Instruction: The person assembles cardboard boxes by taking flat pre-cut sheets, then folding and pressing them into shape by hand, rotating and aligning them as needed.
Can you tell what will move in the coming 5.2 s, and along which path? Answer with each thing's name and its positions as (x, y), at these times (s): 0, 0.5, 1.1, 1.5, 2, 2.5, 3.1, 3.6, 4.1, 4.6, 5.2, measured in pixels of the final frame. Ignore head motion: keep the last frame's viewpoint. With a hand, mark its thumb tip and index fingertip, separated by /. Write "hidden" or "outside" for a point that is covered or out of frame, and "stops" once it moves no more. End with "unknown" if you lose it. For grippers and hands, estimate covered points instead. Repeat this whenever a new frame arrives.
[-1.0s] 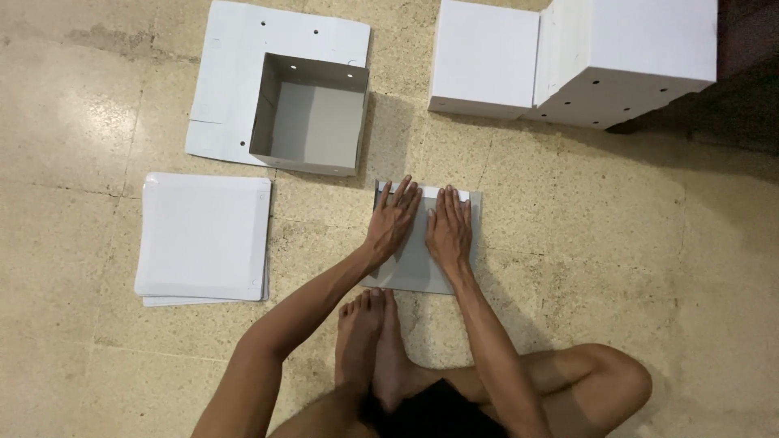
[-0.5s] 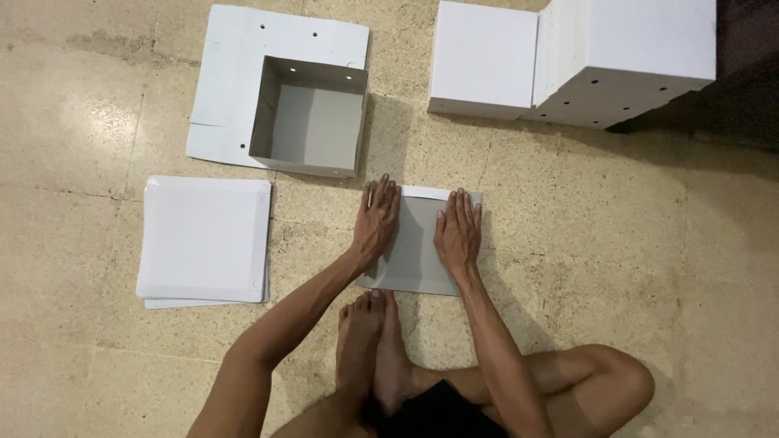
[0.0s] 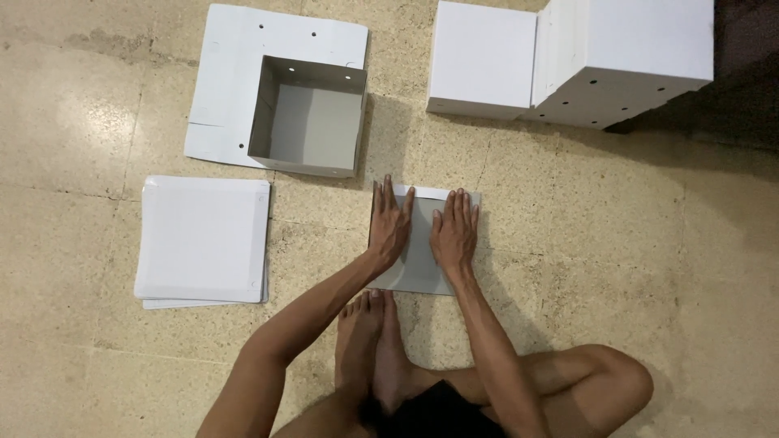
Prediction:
grey and white cardboard lid sheet: (422, 241) (422, 241) (420, 241) (420, 240) (422, 242) (421, 242) (433, 223) (428, 239) (425, 239) (424, 242) (422, 248)
left hand: (402, 214)/(409, 187) (413, 218)/(425, 191) (389, 214)/(395, 187) (414, 216)/(422, 186) (392, 210)/(397, 187) (393, 214)/(390, 190) (398, 191)/(400, 184) (392, 221)/(384, 200) (388, 192)/(388, 172) (384, 191)/(388, 184) (383, 223)/(394, 198)
right hand: (436, 211)/(451, 193) (421, 217)/(426, 192) (438, 213)/(450, 193) (430, 214)/(441, 193) (435, 213)/(448, 193) (438, 224)/(456, 202) (439, 211)/(438, 187) (420, 232)/(406, 209) (436, 220)/(434, 203) (452, 208)/(457, 192) (438, 229)/(449, 206)

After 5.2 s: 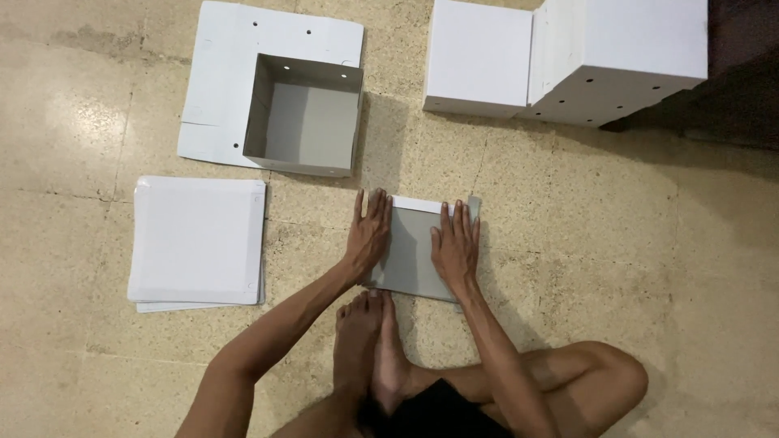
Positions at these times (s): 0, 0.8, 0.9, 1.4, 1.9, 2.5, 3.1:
left hand: (379, 223)/(390, 198) (399, 226)/(410, 199) (395, 221)/(406, 196) (391, 228)/(396, 197) (409, 232)/(415, 202) (414, 235)/(422, 200) (410, 232)/(407, 200)

